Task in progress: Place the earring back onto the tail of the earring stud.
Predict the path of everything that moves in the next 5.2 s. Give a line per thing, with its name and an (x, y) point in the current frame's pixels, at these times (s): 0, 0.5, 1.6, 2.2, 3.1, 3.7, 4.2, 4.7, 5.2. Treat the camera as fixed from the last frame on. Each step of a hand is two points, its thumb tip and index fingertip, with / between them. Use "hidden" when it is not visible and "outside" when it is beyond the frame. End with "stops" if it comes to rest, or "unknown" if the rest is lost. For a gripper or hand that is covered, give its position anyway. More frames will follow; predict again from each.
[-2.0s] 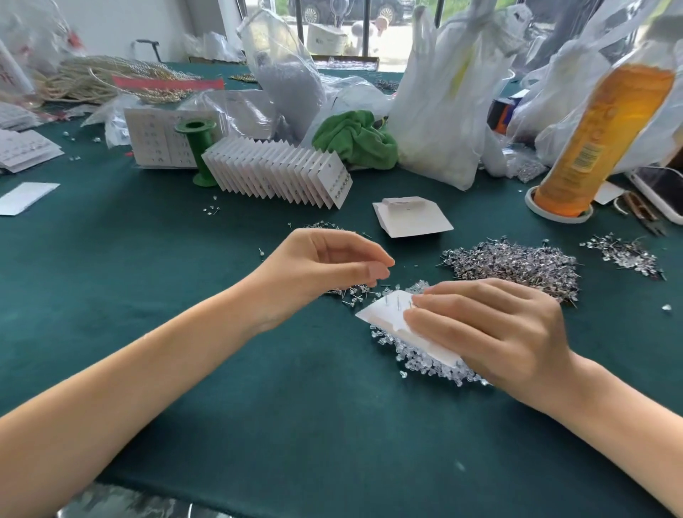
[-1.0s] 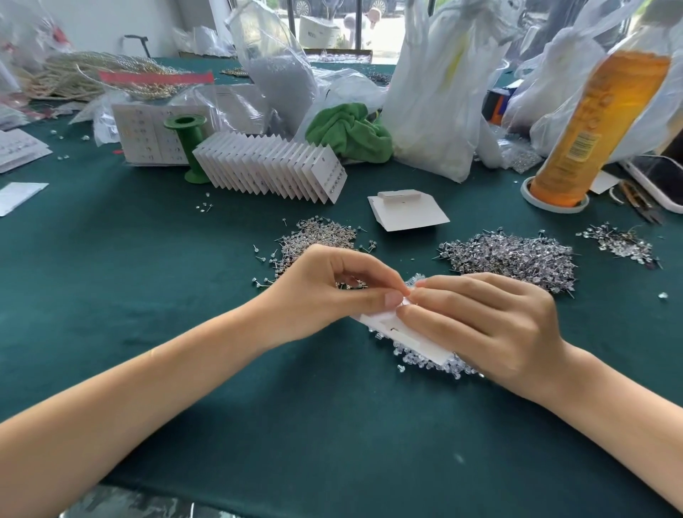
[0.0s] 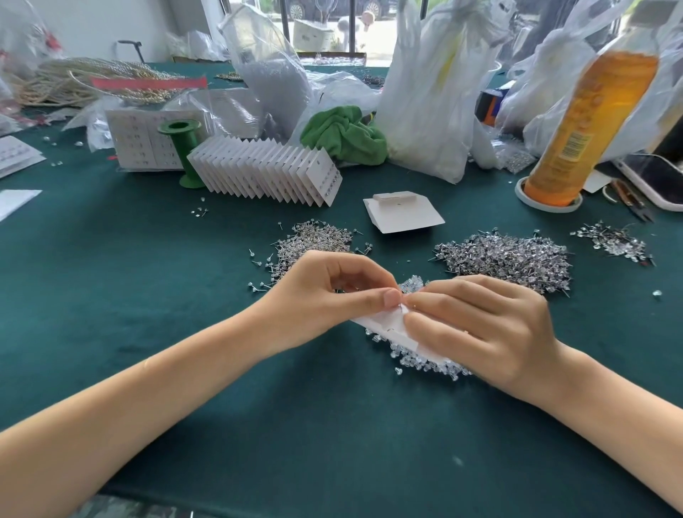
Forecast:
white earring display card: (397, 328) (395, 337) (445, 251) (466, 240) (393, 321) (392, 328) (403, 333) stops
clear plastic earring back: (398, 371) (398, 371) (398, 371) (407, 374) (391, 265) hidden hidden hidden hidden
left hand: (399, 299)/(401, 298) (399, 308)/(403, 307) (367, 252)/(376, 253) (406, 371)/(409, 366) (382, 277)/(393, 264) (402, 313)/(410, 298) (405, 313)/(412, 299) (401, 313)/(411, 307) (397, 315)/(409, 304)
right hand: (407, 306)/(412, 315) (404, 310)/(411, 321) (433, 250)/(448, 244) (454, 233)/(474, 219) (419, 299)/(420, 317) (408, 303)/(413, 312) (412, 308)/(435, 320) (408, 313)/(430, 319) (408, 303)/(425, 315)

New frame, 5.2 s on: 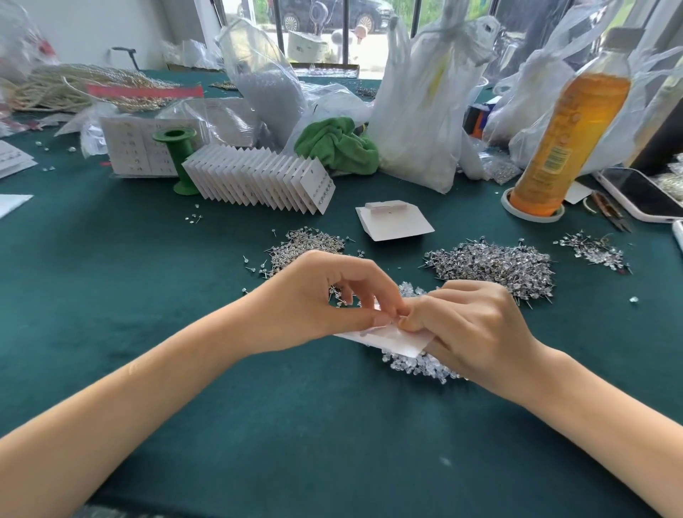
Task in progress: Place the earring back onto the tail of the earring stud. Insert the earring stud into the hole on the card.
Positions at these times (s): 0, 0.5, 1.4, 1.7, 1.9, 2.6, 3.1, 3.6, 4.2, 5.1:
white earring display card: (388, 337) (388, 340) (395, 337) (393, 334) (394, 317) (327, 223) (323, 237) (324, 236) (328, 241) (350, 264)
left hand: (387, 319)/(399, 309) (388, 318)/(398, 303) (393, 316)/(404, 306) (395, 314)/(404, 299) (381, 285)/(403, 263) (338, 257)/(315, 184) (331, 266)/(314, 200) (331, 265)/(318, 198) (335, 269)/(322, 203) (361, 291)/(353, 232)
right hand: (397, 308)/(414, 320) (399, 309)/(416, 321) (408, 307)/(421, 324) (409, 299)/(424, 321) (396, 297)/(416, 307) (351, 204)/(363, 225) (354, 289)/(360, 289) (330, 293)/(349, 289) (346, 291)/(348, 292) (359, 242)/(359, 242)

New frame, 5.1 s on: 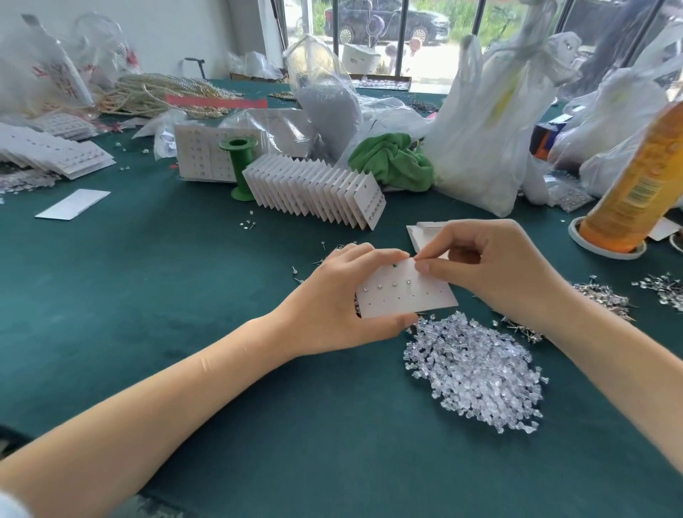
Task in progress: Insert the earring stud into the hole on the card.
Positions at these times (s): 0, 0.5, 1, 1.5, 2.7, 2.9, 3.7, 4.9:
white earring display card: (403, 288) (400, 281) (397, 274) (378, 250) (396, 285) (398, 285) (396, 277) (401, 284)
silver rhinestone earring stud: (415, 262) (416, 263) (413, 264) (392, 240) (415, 279) (416, 279) (413, 270) (419, 279)
silver rhinestone earring stud: hidden hidden hidden (401, 318) (430, 261) (428, 263) (427, 268) (436, 262)
left hand: (414, 318)/(408, 254) (412, 308)/(404, 251) (408, 299)/(399, 243) (393, 272)/(368, 215) (405, 313)/(399, 247) (405, 314)/(403, 249) (405, 305)/(401, 244) (408, 312)/(405, 254)
right hand: (416, 266)/(417, 267) (418, 267)/(419, 266) (421, 245)/(410, 241) (404, 313)/(407, 317) (432, 261)/(430, 256) (431, 264)/(431, 261) (440, 246)/(440, 246) (436, 262)/(435, 257)

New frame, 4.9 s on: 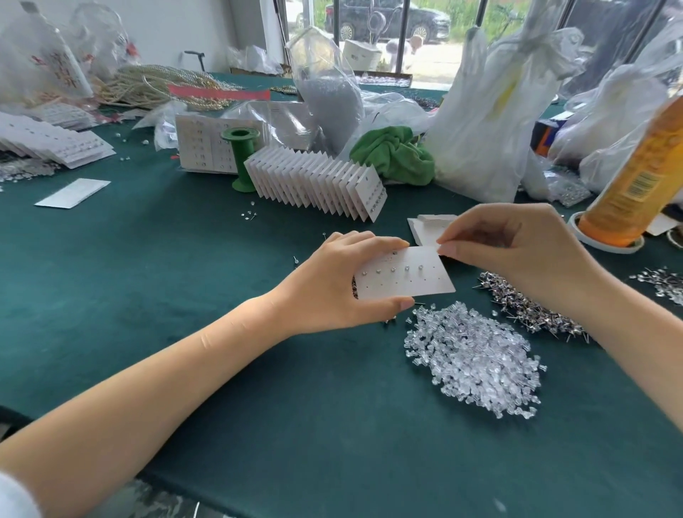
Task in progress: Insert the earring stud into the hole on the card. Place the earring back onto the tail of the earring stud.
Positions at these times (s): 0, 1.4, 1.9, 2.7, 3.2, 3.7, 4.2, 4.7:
white earring display card: (402, 273) (403, 268) (408, 278) (491, 222) (508, 274) (483, 296) (451, 335) (445, 341)
silver rhinestone earring stud: (420, 268) (421, 262) (428, 272) hidden hidden (491, 301) hidden hidden
silver rhinestone earring stud: (438, 251) (435, 260) (443, 273) hidden hidden hidden hidden hidden
clear plastic earring back: hidden hidden hidden hidden (416, 312) (428, 259) (489, 311) (481, 325)
left hand: (410, 300)/(407, 244) (413, 295)/(411, 236) (417, 308)/(415, 243) (407, 295)/(408, 286) (411, 312)/(417, 309) (420, 267)/(431, 257) (484, 311)/(490, 309) (474, 321)/(484, 319)
right hand: (438, 251)/(437, 245) (438, 241)/(417, 261) (428, 261)/(425, 282) (515, 225)/(505, 217) (538, 275)/(525, 265) (513, 304)/(504, 292) (490, 325)/(478, 323) (486, 331)/(472, 328)

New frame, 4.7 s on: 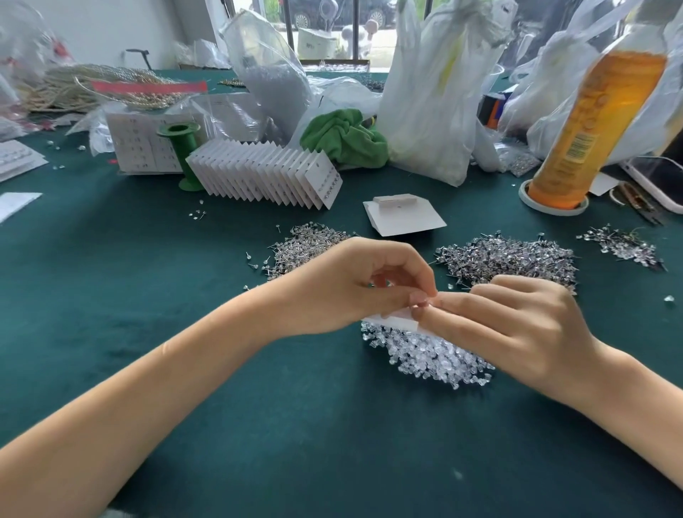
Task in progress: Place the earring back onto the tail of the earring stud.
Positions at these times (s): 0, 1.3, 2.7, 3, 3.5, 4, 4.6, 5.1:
white earring display card: (397, 319) (396, 314) (401, 320) (397, 326) (432, 261) (437, 257) (416, 279) (393, 334)
clear plastic earring back: hidden hidden hidden hidden hidden (375, 294) (374, 273) (426, 310)
left hand: (422, 296)/(431, 293) (417, 291)/(433, 278) (409, 304)/(437, 277) (416, 309)/(435, 282) (366, 267)/(370, 263) (374, 297)/(378, 293) (370, 283)/(375, 277) (419, 315)/(431, 300)
right hand: (435, 304)/(422, 303) (436, 300)/(423, 303) (428, 303)/(414, 308) (426, 303)/(416, 314) (480, 260)/(472, 264) (476, 264)/(479, 265) (469, 277)/(461, 282) (428, 312)/(415, 325)

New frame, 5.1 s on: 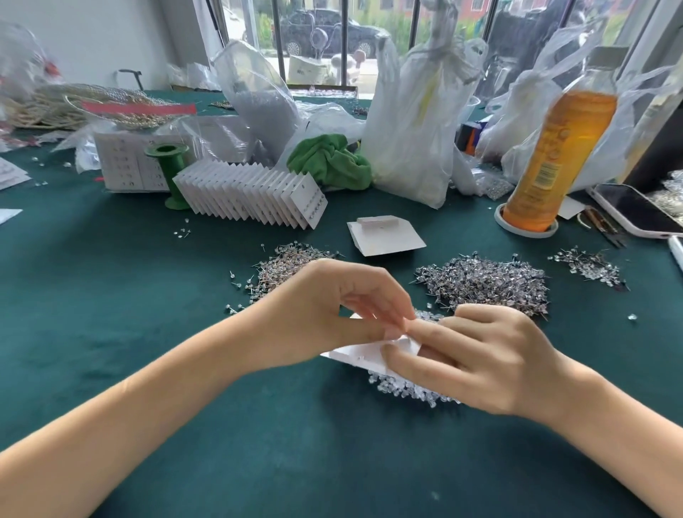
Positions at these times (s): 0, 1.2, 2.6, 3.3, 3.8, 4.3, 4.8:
white earring display card: (371, 352) (376, 351) (363, 354) (372, 353) (369, 349) (396, 283) (403, 267)
left hand: (397, 334)/(408, 318) (401, 329)/(416, 325) (393, 325)/(406, 315) (392, 328)/(407, 318) (392, 330)/(405, 325) (356, 229)/(387, 211) (399, 307)/(387, 221)
right hand: (405, 330)/(393, 343) (400, 326)/(388, 334) (403, 323)/(380, 331) (403, 319)/(385, 327) (397, 317)/(387, 332) (429, 263)/(419, 252) (475, 233)/(456, 251)

